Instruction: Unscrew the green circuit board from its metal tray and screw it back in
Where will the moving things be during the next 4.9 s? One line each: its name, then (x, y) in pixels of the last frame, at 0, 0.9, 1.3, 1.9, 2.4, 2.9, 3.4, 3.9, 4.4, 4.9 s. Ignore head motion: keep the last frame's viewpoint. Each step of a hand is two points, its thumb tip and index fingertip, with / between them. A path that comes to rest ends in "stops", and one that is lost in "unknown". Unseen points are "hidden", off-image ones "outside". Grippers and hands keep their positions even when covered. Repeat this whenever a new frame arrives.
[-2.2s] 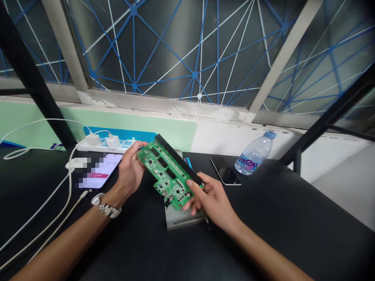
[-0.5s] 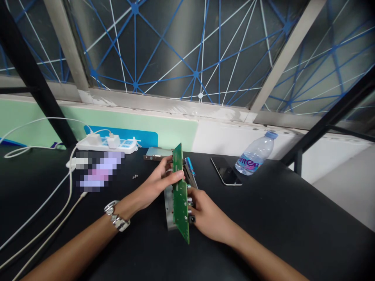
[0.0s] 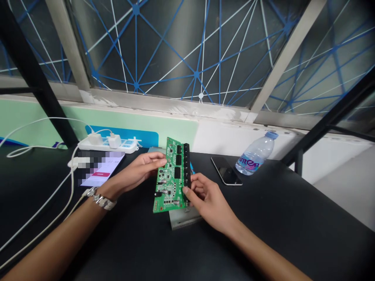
green circuit board: (173, 176) (176, 181) (174, 179) (175, 173) (176, 181) (176, 190) (176, 195) stops
left hand: (167, 162)/(168, 163) (182, 170)/(186, 163) (182, 172)/(186, 162) (174, 165)/(174, 162) (169, 163)/(163, 172) (173, 173)/(163, 180) (174, 181)/(164, 185) (175, 183)/(164, 190) stops
right hand: (184, 188)/(188, 186) (169, 233)/(180, 169) (169, 232)/(183, 170) (180, 215)/(184, 182) (190, 187)/(190, 165) (191, 192)/(187, 175) (191, 195)/(187, 178) (193, 196)/(188, 181) (193, 197)/(189, 183) (193, 197)/(188, 184)

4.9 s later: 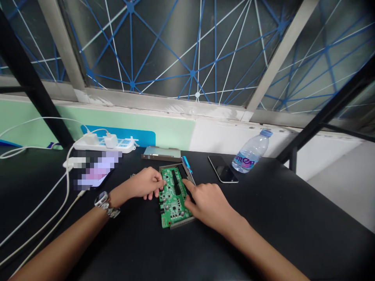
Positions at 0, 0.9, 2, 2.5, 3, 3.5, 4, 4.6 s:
green circuit board: (174, 196) (177, 196) (176, 196) (175, 196) (178, 195) (177, 195) (165, 192) (166, 191)
gray metal tray: (180, 200) (180, 200) (180, 200) (180, 200) (180, 197) (179, 196) (167, 192) (168, 192)
left hand: (170, 184)/(161, 191) (159, 165)/(160, 167) (160, 166)/(164, 167) (160, 166)/(164, 167) (160, 166)/(164, 167) (159, 166)/(164, 167) (153, 163)/(157, 164) (152, 163)/(157, 164)
right hand: (190, 195)/(185, 182) (193, 193)/(196, 190) (187, 185)/(192, 181) (179, 188)/(182, 191) (192, 191)/(195, 181) (195, 195)/(194, 186) (183, 194)/(182, 181) (178, 177)/(179, 175)

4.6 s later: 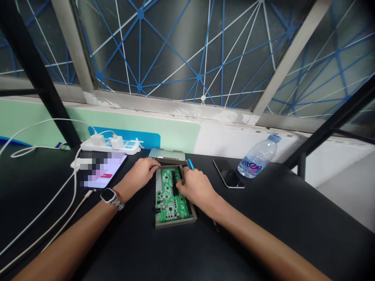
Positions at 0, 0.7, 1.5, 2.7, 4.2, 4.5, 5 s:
green circuit board: (172, 195) (177, 203) stops
gray metal tray: (175, 196) (174, 197) (174, 197) (174, 197) (179, 203) stops
blue-handled screwdriver: (192, 166) (198, 181) (200, 164) (215, 163) (179, 140) (175, 140) (172, 140)
small silver screw: hidden (138, 177) (165, 173) (175, 168) (168, 173) hidden hidden
left hand: (158, 166)/(162, 167) (139, 176)/(141, 176) (169, 171)/(168, 173) (172, 168)/(173, 170) (159, 169)/(168, 170) stops
right hand: (184, 181)/(185, 179) (198, 187)/(205, 188) (195, 165)/(199, 169) (206, 161)/(207, 164) (173, 145)/(176, 156) (168, 146)/(171, 156) (166, 146)/(169, 156)

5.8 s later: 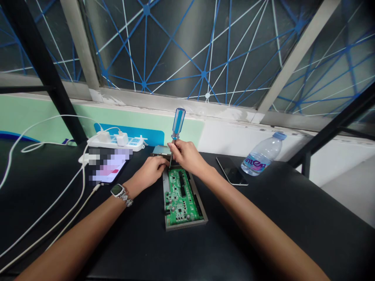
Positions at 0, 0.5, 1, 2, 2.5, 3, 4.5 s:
left hand: (165, 165)/(172, 168) (173, 162)/(173, 159) (173, 161)/(177, 160) (176, 161)/(173, 160) (175, 160)/(178, 160) (176, 160)/(175, 157) (174, 160)/(177, 163)
right hand: (169, 144)/(173, 155) (167, 145)/(174, 156) (167, 148)/(173, 155) (169, 148)/(171, 150) (171, 150)/(166, 145) (170, 148)/(169, 148) (170, 150)/(166, 144)

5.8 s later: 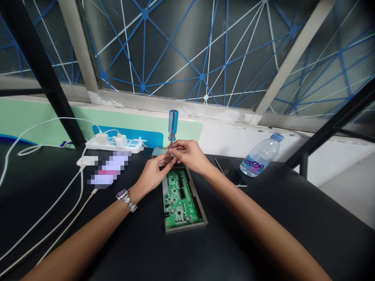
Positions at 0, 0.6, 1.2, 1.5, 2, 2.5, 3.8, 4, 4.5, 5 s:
left hand: (175, 162)/(177, 160) (172, 161)/(174, 161) (171, 160)/(176, 161) (171, 161)/(177, 161) (172, 161)/(177, 158) (171, 160)/(177, 160) (165, 167)/(171, 165) (166, 168)/(169, 171) stops
right hand: (169, 151)/(168, 151) (167, 150)/(167, 148) (169, 150)/(168, 150) (169, 148)/(172, 153) (173, 141)/(177, 141) (172, 140)/(175, 136) (171, 142)/(175, 141) stops

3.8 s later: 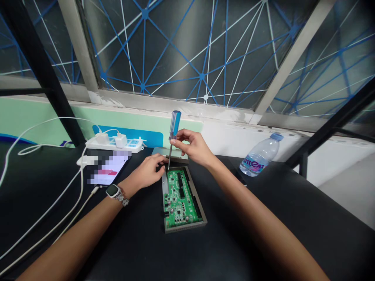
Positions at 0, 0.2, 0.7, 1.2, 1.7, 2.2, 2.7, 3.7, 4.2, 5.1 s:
blue-handled screwdriver: (172, 140) (172, 140) (172, 139) (172, 139) (184, 137) (207, 165) (203, 169) (211, 167) stops
small silver screw: hidden hidden hidden hidden hidden (142, 176) (143, 174) (170, 176) (172, 178) (173, 178)
left hand: (164, 167)/(171, 165) (166, 168)/(169, 170) (164, 166)/(170, 169) (165, 168)/(170, 169) (162, 169)/(166, 171) (140, 172)/(143, 173) (143, 171)/(143, 174) (171, 176)/(170, 178) (172, 181)/(171, 180) (171, 181)/(171, 181)
right hand: (170, 142)/(174, 141) (170, 141)/(177, 141) (170, 140)/(176, 141) (169, 140)/(176, 140) (182, 134)/(187, 136) (202, 162)/(211, 160) (201, 164)/(208, 164) (209, 160)/(215, 163) stops

